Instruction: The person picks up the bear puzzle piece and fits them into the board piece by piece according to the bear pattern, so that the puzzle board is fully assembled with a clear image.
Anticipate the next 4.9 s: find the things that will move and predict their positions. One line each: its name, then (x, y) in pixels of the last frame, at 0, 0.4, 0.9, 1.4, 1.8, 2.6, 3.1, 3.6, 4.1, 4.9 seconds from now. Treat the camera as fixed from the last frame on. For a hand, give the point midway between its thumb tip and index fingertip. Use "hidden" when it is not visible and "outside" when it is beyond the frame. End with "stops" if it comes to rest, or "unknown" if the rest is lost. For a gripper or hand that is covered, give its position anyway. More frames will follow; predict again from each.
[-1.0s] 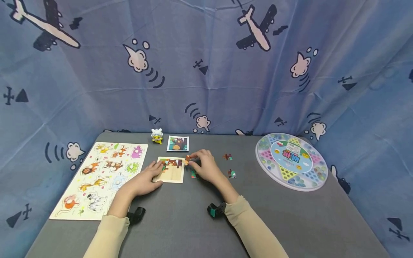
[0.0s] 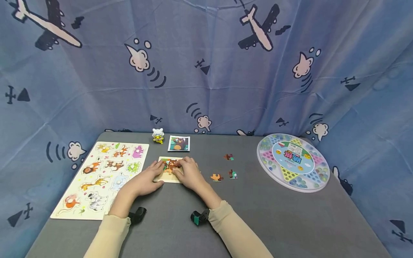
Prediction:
right hand: (181, 168) (180, 168) (180, 169) (180, 168) (180, 169) (181, 167) (208, 154) (238, 153) (238, 157) (238, 156)

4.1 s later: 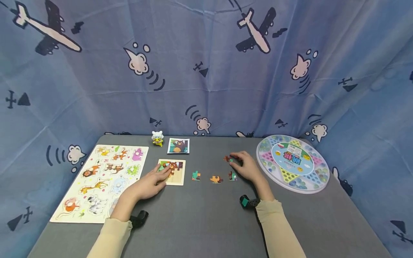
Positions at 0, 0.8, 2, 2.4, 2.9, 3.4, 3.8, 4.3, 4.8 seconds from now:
dark brown and teal edge puzzle piece: (228, 158) (228, 158) (228, 158) (227, 153) (197, 156) (182, 166) (179, 170) stops
right hand: (237, 158) (237, 158) (238, 158) (236, 154) (206, 157) (188, 168) (187, 171) stops

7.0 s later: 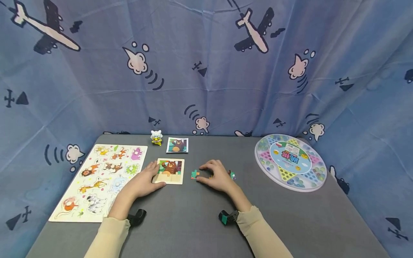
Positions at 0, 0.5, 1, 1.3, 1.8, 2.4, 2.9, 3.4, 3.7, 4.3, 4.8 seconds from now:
green corner puzzle piece: (195, 174) (195, 175) (194, 174) (194, 174) (194, 174) (186, 171) (163, 173) (161, 175) stops
right hand: (205, 173) (205, 177) (205, 175) (204, 175) (204, 175) (196, 171) (174, 175) (169, 177) stops

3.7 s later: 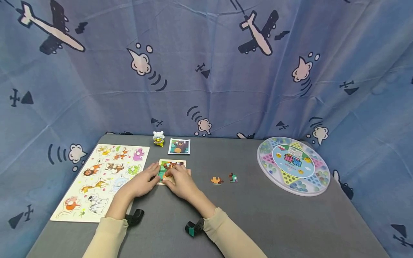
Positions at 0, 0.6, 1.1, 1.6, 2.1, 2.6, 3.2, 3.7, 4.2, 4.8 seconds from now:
left hand: (168, 171) (169, 171) (169, 178) (169, 182) stops
right hand: (171, 178) (171, 178) (171, 178) (171, 178) (171, 178) (175, 174) (215, 168) (225, 175) (223, 180) (225, 181)

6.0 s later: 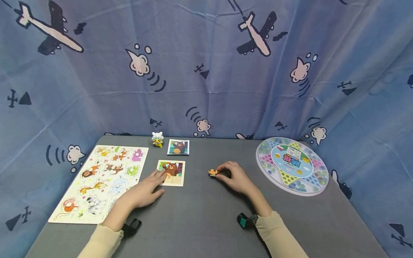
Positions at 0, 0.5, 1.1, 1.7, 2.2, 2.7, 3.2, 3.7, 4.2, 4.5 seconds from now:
orange bear belly puzzle piece: (214, 173) (189, 170) (171, 176) stops
right hand: (222, 173) (198, 170) (180, 177) (179, 178) (178, 178) (178, 179) (179, 178) (210, 167) (243, 170) (241, 176)

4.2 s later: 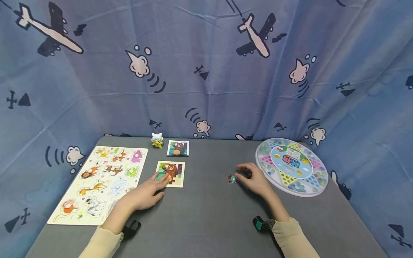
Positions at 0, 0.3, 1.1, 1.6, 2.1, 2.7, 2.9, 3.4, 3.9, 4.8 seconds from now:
teal and brown corner puzzle piece: (232, 178) (231, 178) (231, 178) (231, 179) (230, 177) (194, 171) (182, 176) (178, 179) stops
right hand: (242, 170) (241, 176) (241, 179) (241, 179) (239, 176) (204, 172) (193, 175) (187, 180) stops

